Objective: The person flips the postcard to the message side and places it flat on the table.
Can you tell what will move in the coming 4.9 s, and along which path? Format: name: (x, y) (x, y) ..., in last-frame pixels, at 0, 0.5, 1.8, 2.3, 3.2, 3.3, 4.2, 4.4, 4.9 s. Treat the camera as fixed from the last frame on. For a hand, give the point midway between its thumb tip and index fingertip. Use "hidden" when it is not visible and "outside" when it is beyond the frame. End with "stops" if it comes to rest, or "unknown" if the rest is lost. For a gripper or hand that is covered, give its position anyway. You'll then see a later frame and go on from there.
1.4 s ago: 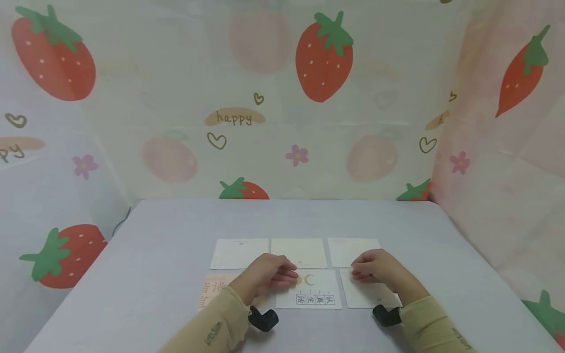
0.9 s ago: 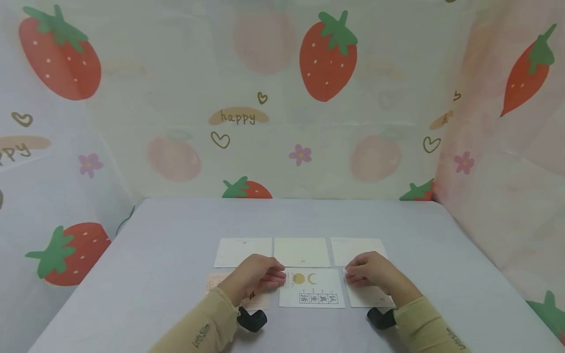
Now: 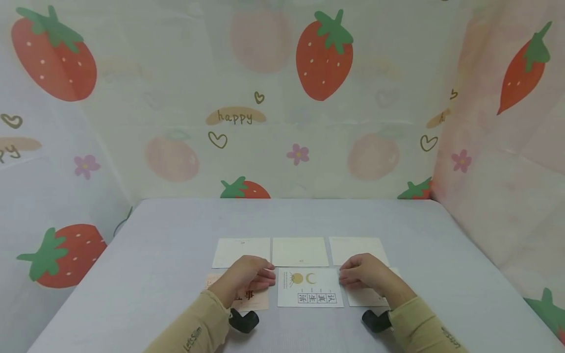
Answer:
white postcard with gold sun and moon: (309, 287) (309, 287) (309, 287) (310, 288) (310, 282) (310, 281) (305, 271) stops
right hand: (333, 267) (332, 268) (331, 268) (331, 267) (331, 267) (331, 265) (327, 258) stops

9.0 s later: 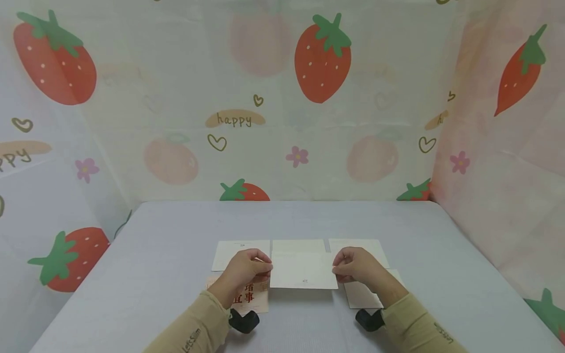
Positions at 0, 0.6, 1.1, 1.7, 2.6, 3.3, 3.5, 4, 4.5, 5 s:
white postcard with gold sun and moon: (303, 270) (304, 271) (304, 274) (305, 281) (305, 289) stops
left hand: (270, 258) (271, 260) (270, 261) (270, 268) (271, 273) (270, 274) (271, 273) (270, 273) (261, 267) (244, 265)
right hand: (327, 262) (328, 263) (327, 266) (327, 272) (328, 278) (329, 278) (329, 278) (330, 274) (323, 263) (305, 261)

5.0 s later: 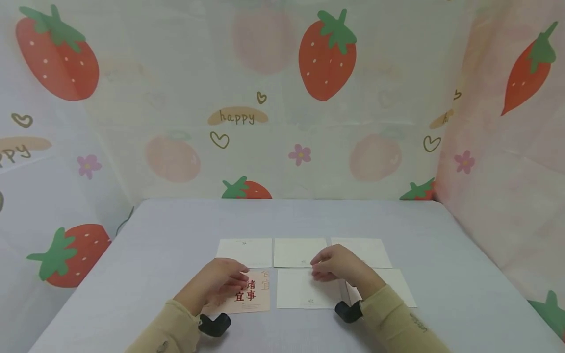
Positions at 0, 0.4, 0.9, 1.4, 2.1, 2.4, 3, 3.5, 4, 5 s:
pink postcard with red Chinese characters: (238, 291) (238, 291) (238, 291) (238, 291) (238, 291) (235, 292) (235, 290) (235, 291) (236, 289) (243, 281)
left hand: (246, 263) (236, 260) (215, 262) (204, 264) (202, 264) (206, 266) (212, 270) (211, 271) (212, 271) (216, 271)
right hand: (308, 260) (293, 263) (277, 270) (271, 273) (267, 276) (267, 276) (266, 277) (267, 276) (266, 274) (272, 271)

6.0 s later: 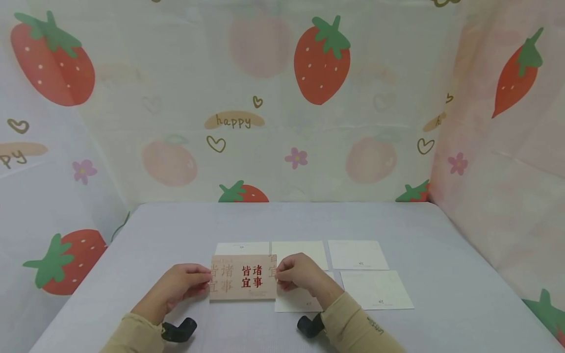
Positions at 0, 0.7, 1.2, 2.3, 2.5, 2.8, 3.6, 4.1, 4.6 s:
pink postcard with red Chinese characters: (244, 277) (242, 275) (241, 275) (239, 278) (240, 280) (240, 281) (239, 285) (238, 288) (238, 292)

